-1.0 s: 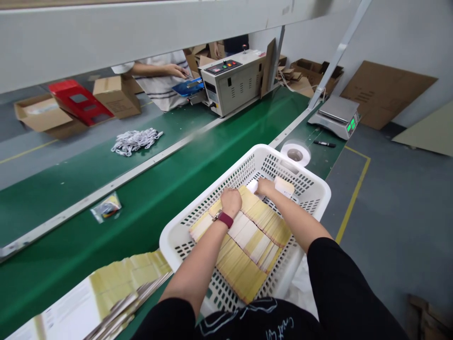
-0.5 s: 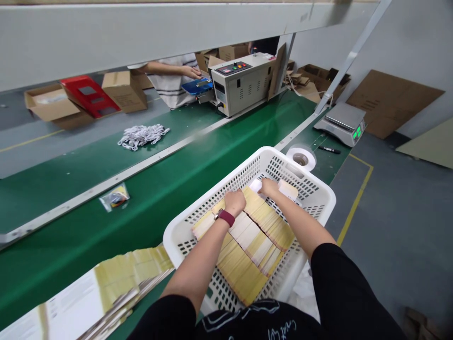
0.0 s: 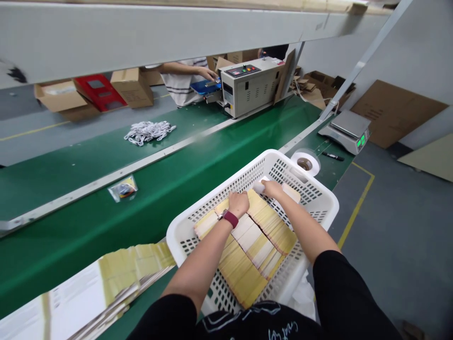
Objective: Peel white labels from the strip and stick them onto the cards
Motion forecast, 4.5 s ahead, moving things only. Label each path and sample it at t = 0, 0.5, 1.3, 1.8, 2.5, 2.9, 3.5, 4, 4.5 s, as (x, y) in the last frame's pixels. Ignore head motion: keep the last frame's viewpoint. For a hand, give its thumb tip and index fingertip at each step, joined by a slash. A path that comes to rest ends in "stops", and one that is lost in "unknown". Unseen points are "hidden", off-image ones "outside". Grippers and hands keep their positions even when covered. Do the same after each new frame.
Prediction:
small stack of white cards: (260, 186) (265, 188) (245, 188) (245, 188) (246, 186) hidden hidden hidden hidden
white paper strip: hidden hidden hidden hidden hidden (239, 174) (228, 163) (227, 163) (231, 164)
left hand: (250, 201)/(245, 196) (249, 199)/(245, 194) (253, 201)/(247, 196) (247, 199)/(246, 198) (245, 196)/(240, 194) (231, 182)/(231, 182) (222, 173)/(223, 175) (222, 174)/(224, 177) (226, 174)/(228, 177)
right hand: (262, 190)/(264, 186) (267, 186)/(271, 182) (248, 186)/(246, 185) (251, 181)/(248, 181) (247, 185)/(248, 183) (249, 183)/(251, 181) (236, 199)/(233, 195) (236, 216)/(233, 195) (246, 193)/(249, 183)

